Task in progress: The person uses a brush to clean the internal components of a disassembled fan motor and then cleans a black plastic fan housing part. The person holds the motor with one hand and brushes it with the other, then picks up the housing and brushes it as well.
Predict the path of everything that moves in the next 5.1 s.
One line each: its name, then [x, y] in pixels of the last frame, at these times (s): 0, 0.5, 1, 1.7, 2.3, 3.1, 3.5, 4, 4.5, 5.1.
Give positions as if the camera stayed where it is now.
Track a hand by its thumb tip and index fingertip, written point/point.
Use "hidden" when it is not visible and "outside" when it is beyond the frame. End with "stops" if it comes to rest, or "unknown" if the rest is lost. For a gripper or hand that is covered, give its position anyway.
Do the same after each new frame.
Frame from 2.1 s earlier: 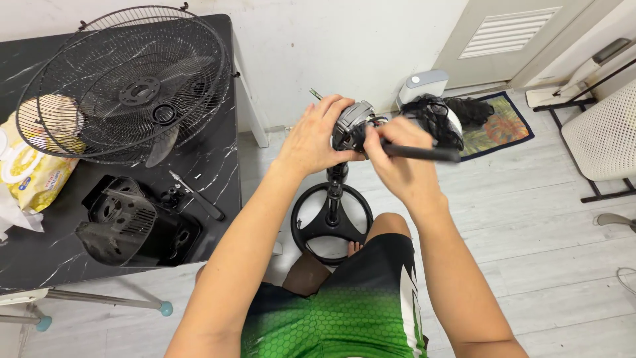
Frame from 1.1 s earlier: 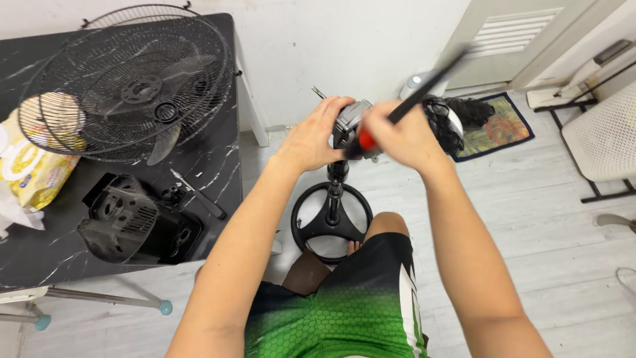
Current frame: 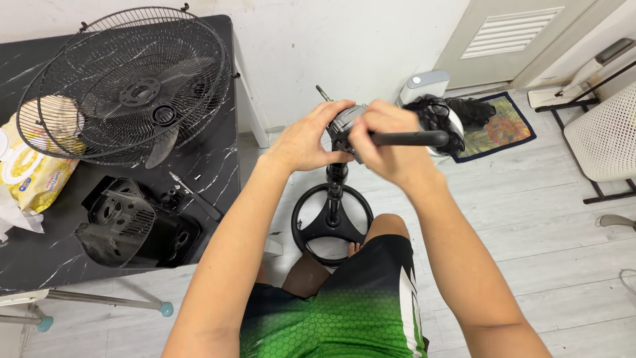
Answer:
black brush with red collar: [390, 138] [389, 114] [431, 111] [431, 115] [430, 117] [429, 118] [453, 129] [464, 130] [468, 121] [432, 93]
fan stand with exposed motor: [345, 131] [349, 129] [352, 128] [349, 128] [348, 128] [348, 127] [361, 132] [363, 138] [362, 139] [359, 133]
left hand: [347, 161]/[351, 103] [352, 157]/[353, 101] [315, 90]/[302, 75] [314, 92]/[305, 92] [312, 94]/[298, 94] [313, 95]/[291, 98] [348, 84]/[328, 58] [364, 98]/[363, 85] [365, 99]/[361, 84] [355, 90]/[342, 73]
right hand: [357, 122]/[367, 136] [367, 113]/[380, 127] [399, 99]/[391, 115] [397, 105]/[391, 120] [397, 107]/[389, 121] [396, 110]/[389, 123] [428, 98]/[409, 109] [446, 96]/[423, 108] [437, 102]/[422, 116] [419, 82]/[421, 97]

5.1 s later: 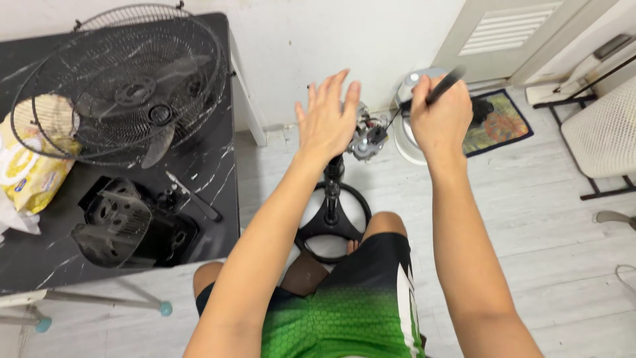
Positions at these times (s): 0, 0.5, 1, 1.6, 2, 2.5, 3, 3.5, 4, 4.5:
black brush with red collar: [433, 95] [402, 130] [402, 168] [452, 160] [437, 147] [421, 170] [413, 153] [416, 180] [427, 178] [394, 214]
fan stand with exposed motor: [360, 135] [351, 131] [365, 138] [353, 142] [350, 141] [347, 142] [347, 138] [347, 136] [346, 137] [351, 145]
left hand: [356, 92]/[344, 75] [359, 139]/[319, 124] [351, 99]/[353, 112] [341, 93]/[355, 112] [339, 89]/[355, 111] [338, 89]/[356, 111] [333, 90]/[352, 103] [327, 87]/[344, 97] [334, 86]/[349, 104] [384, 131]/[381, 112]
right hand: [420, 84]/[422, 100] [380, 130]/[370, 121] [381, 155]/[380, 141] [449, 136]/[397, 142] [391, 125]/[383, 135] [381, 139]/[374, 151] [375, 145]/[366, 159] [383, 151]/[369, 159] [399, 147]/[382, 153] [380, 178]/[368, 176]

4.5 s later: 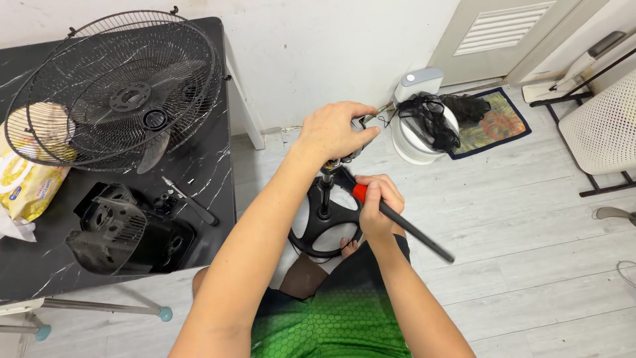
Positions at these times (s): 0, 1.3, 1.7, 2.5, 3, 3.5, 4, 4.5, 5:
black brush with red collar: [390, 213] [438, 148] [425, 153] [429, 138] [406, 205] [412, 191] [428, 168] [413, 111] [431, 156]
left hand: [378, 130]/[375, 111] [355, 103]/[355, 77] [353, 102]/[353, 78] [356, 95]/[353, 80] [359, 113]/[358, 113] [359, 110]/[361, 109] [359, 113]/[359, 102] [355, 164]/[331, 107] [321, 152]/[345, 93]
right hand: [375, 177]/[364, 175] [411, 122]/[395, 131] [406, 130]/[389, 140] [406, 121]/[391, 133] [390, 176]/[374, 178] [400, 167]/[386, 166] [410, 137]/[395, 142] [391, 103]/[383, 93] [403, 146]/[399, 141]

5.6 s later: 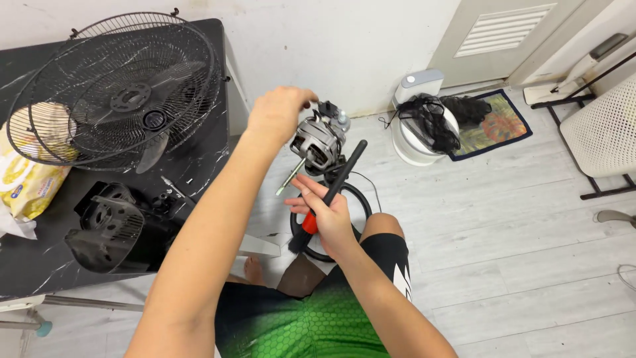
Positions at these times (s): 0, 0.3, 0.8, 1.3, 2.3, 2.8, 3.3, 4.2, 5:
black brush with red collar: [329, 196] [380, 182] [384, 176] [381, 177] [406, 166] [401, 166] [405, 178] [368, 185] [428, 114]
fan stand with exposed motor: [320, 141] [330, 151] [325, 145] [327, 146] [327, 151] [330, 147] [324, 145] [326, 147] [330, 143]
left hand: [299, 106]/[315, 97] [342, 107]/[332, 87] [328, 96]/[335, 91] [331, 98]/[335, 91] [330, 107]/[335, 98] [328, 103]/[332, 93] [338, 97]/[332, 82] [344, 108]/[340, 70] [343, 142]/[317, 117]
right hand: [309, 192]/[301, 179] [384, 164]/[347, 167] [360, 161]/[360, 165] [358, 165]/[356, 171] [376, 141]/[369, 149] [368, 141]/[364, 149] [373, 143]/[369, 151] [339, 171]/[337, 176] [397, 94]/[389, 105]

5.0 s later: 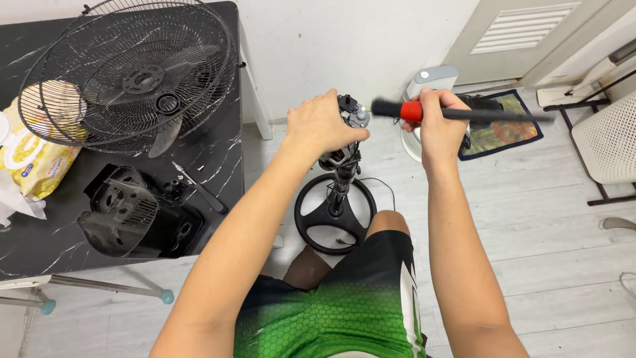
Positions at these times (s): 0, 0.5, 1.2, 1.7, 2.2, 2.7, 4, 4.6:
black brush with red collar: [449, 114] [442, 127] [442, 149] [442, 156] [427, 172] [429, 181] [377, 170] [353, 192]
fan stand with exposed motor: [345, 139] [347, 135] [349, 130] [349, 132] [348, 133] [353, 130] [342, 126] [299, 83]
left hand: [359, 138]/[333, 112] [353, 150]/[333, 113] [321, 152]/[365, 105] [319, 154]/[364, 109] [318, 156]/[361, 108] [328, 154]/[370, 90] [313, 151]/[346, 95] [276, 161]/[277, 121]
right hand: [419, 92]/[409, 103] [414, 102]/[406, 112] [414, 122]/[407, 134] [414, 129]/[406, 140] [403, 143]/[400, 152] [404, 148]/[400, 156] [345, 144]/[349, 154] [324, 168]/[319, 164]

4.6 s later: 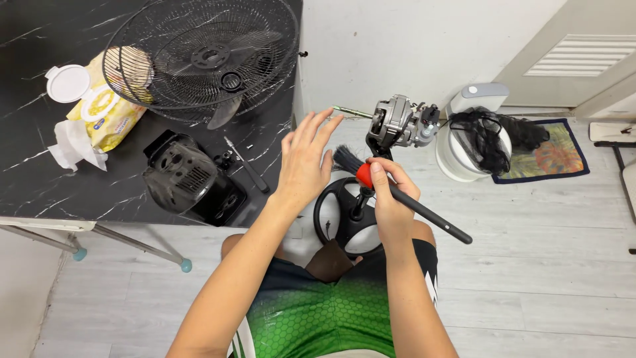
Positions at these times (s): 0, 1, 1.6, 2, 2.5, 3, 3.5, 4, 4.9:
black brush with red collar: [399, 196] [331, 185] [310, 185] [298, 190] [260, 192] [220, 192] [208, 181] [261, 166] [330, 175]
deep black plastic motor cover: [181, 183] [181, 183] [181, 183] [181, 183] [171, 198] [114, 200] [99, 181] [104, 176] [104, 176]
black perforated plastic housing plate: [167, 147] [167, 147] [167, 147] [167, 147] [167, 147] [167, 147] [167, 147] [167, 147] [267, 152]
left hand: [327, 154]/[338, 115] [272, 169]/[263, 123] [237, 196]/[143, 184] [186, 202]/[153, 176] [223, 203]/[121, 191] [167, 200]/[68, 217] [143, 182]/[52, 209] [193, 180]/[167, 183] [246, 161]/[266, 145]
right hand: [375, 168]/[369, 164] [294, 180]/[298, 156] [277, 183]/[280, 159] [263, 183]/[266, 162] [226, 193]/[225, 170] [187, 198]/[186, 173] [176, 185]/[174, 166] [230, 166]/[233, 147] [302, 175]/[304, 154]

